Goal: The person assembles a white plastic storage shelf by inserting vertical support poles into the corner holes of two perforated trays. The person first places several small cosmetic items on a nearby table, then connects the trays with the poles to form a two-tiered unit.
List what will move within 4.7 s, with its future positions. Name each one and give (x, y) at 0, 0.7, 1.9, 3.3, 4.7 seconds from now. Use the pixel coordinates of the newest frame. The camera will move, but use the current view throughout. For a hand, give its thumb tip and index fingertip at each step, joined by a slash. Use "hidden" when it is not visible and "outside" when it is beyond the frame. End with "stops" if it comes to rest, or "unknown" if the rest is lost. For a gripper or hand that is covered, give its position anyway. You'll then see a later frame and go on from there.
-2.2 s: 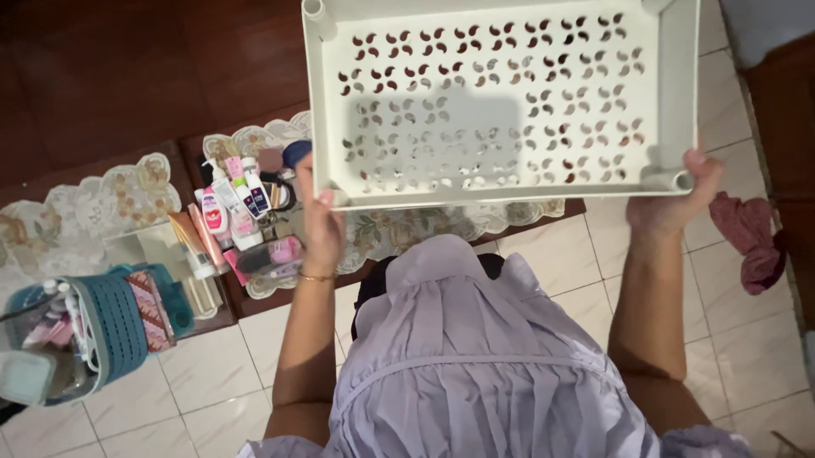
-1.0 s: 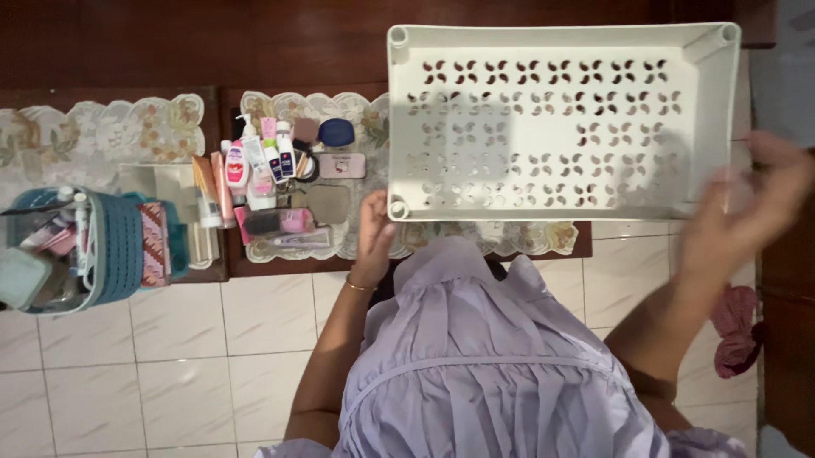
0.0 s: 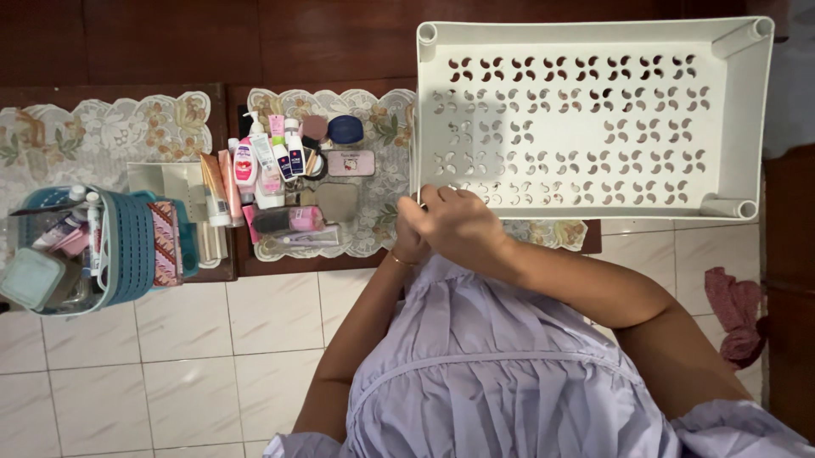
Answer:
white perforated plastic tray: (590, 122) (586, 123) (669, 108) (635, 131) (648, 142)
white perforated shelf with corner poles: hidden hidden (485, 193) (466, 215) (468, 227)
left hand: (442, 219)/(443, 203) (450, 221)/(446, 209) (527, 271)/(518, 258) (445, 136)/(453, 120) (461, 178)/(472, 160)
right hand: (429, 211)/(427, 211) (436, 220)/(434, 219) (566, 223)/(582, 233) (541, 263)/(571, 266) (468, 187)/(505, 190)

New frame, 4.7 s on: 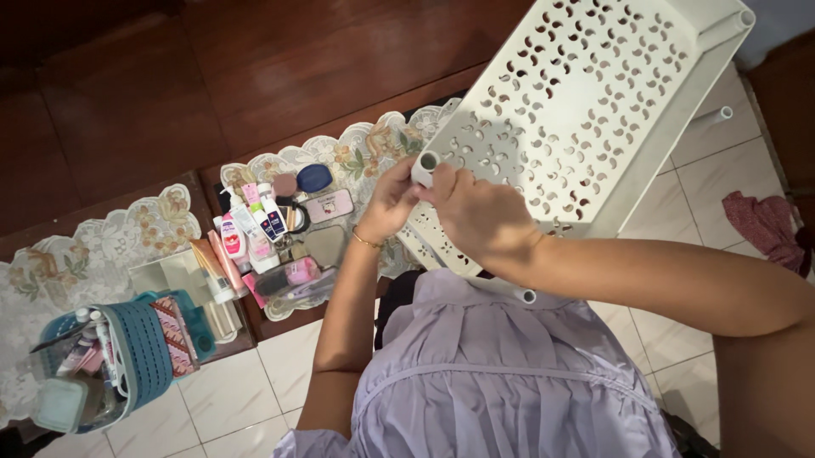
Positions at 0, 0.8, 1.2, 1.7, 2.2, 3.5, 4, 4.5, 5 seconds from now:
white perforated plastic tray: (583, 108) (594, 103) (672, 94) (737, 88) (642, 99) (533, 162) (533, 166) (530, 157) (530, 157)
white perforated shelf with corner poles: (446, 229) (445, 201) (441, 186) (433, 183) (437, 169) (410, 208) (414, 202) (407, 211) (407, 214)
white plastic support pole: (708, 120) (708, 120) (708, 120) (708, 120) (708, 120) (708, 120) (708, 120) (708, 120) (544, 209)
left hand: (420, 187)/(429, 166) (358, 168)/(363, 187) (301, 151)/(306, 175) (285, 161)/(268, 140) (502, 229)/(500, 192) (483, 244)/(494, 227) (484, 239)/(493, 222) (482, 243)/(486, 233) (479, 243)/(494, 218)
right hand: (419, 197)/(455, 191) (509, 242)/(550, 227) (587, 221)/(635, 203) (644, 199)/(700, 194) (583, 192)/(612, 187) (537, 238)/(537, 239) (529, 238)/(529, 240) (535, 218)/(525, 199) (509, 227)/(513, 229)

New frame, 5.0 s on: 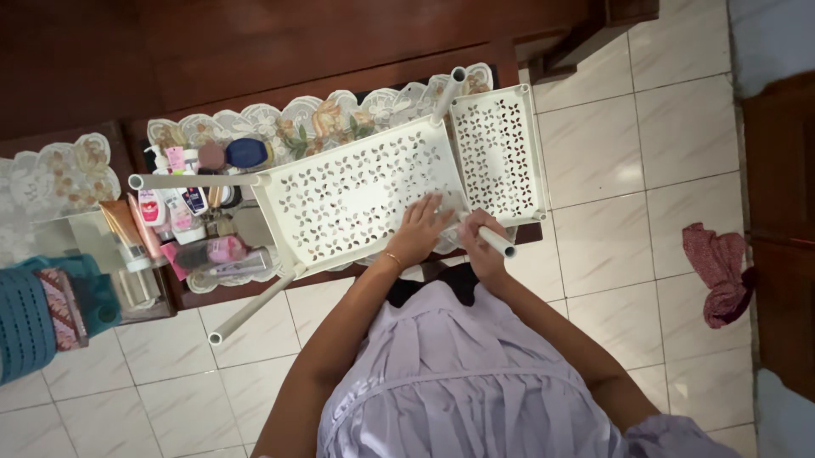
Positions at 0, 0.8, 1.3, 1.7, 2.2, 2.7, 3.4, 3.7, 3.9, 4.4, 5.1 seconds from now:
right hand: (462, 228)/(466, 231) (460, 230)/(477, 235) (471, 222)/(478, 239) (464, 236)/(487, 244) (466, 232)/(473, 242) (468, 231)/(483, 242) (461, 231)/(476, 237) (477, 224)/(476, 240) (471, 224)/(480, 243) (461, 234)/(477, 240) (467, 243)/(495, 248)

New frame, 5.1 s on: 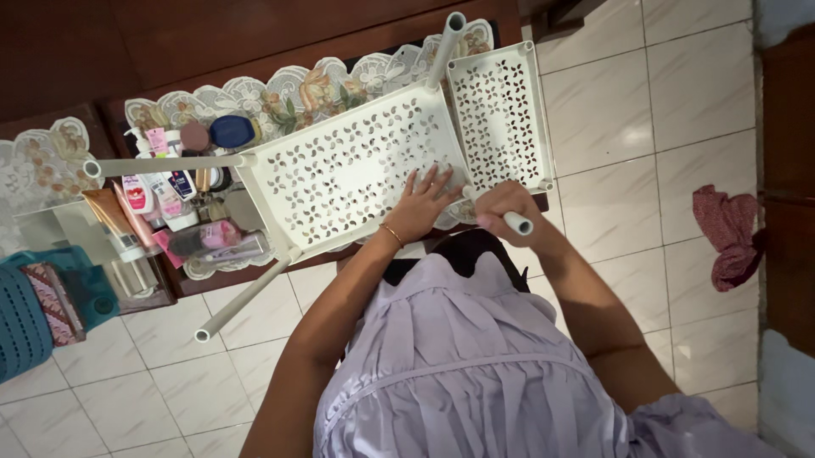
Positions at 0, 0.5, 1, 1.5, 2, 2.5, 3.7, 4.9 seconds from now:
right hand: (478, 218)/(508, 222) (477, 211)/(489, 223) (471, 207)/(491, 217) (472, 213)/(487, 215) (469, 201)/(484, 214) (470, 221)/(485, 217) (471, 212)/(481, 215) (474, 217)/(489, 221)

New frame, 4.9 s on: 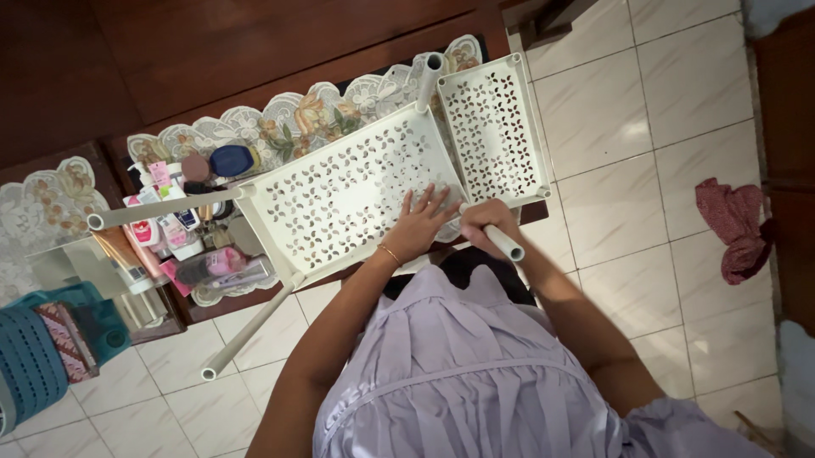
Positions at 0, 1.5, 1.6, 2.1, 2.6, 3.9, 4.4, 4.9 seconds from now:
right hand: (463, 230)/(480, 233) (473, 215)/(484, 232) (471, 225)/(489, 235) (466, 233)/(483, 232) (470, 210)/(474, 228) (467, 225)/(482, 231) (469, 230)/(477, 232) (473, 231)/(491, 239)

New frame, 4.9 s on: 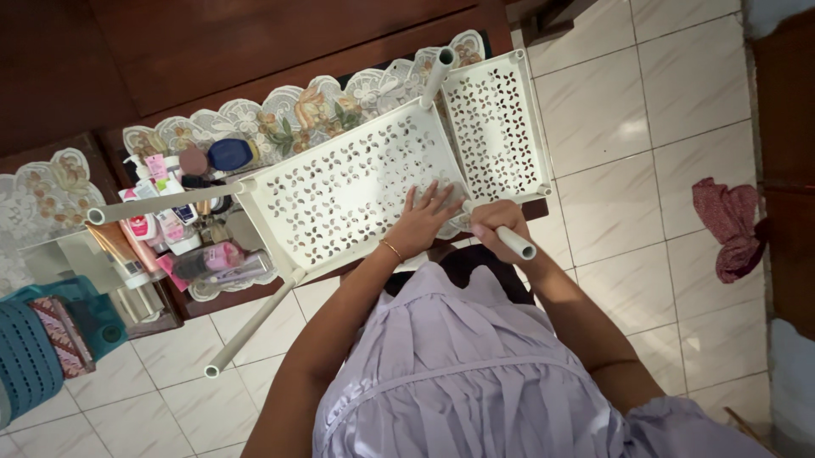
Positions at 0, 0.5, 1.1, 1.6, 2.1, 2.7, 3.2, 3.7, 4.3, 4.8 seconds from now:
right hand: (476, 227)/(494, 235) (472, 225)/(481, 230) (465, 222)/(475, 229) (473, 228)/(478, 232) (469, 234)/(488, 237) (470, 227)/(474, 228) (475, 236)/(487, 230) (471, 220)/(472, 228) (467, 233)/(476, 225) (460, 216)/(476, 225)

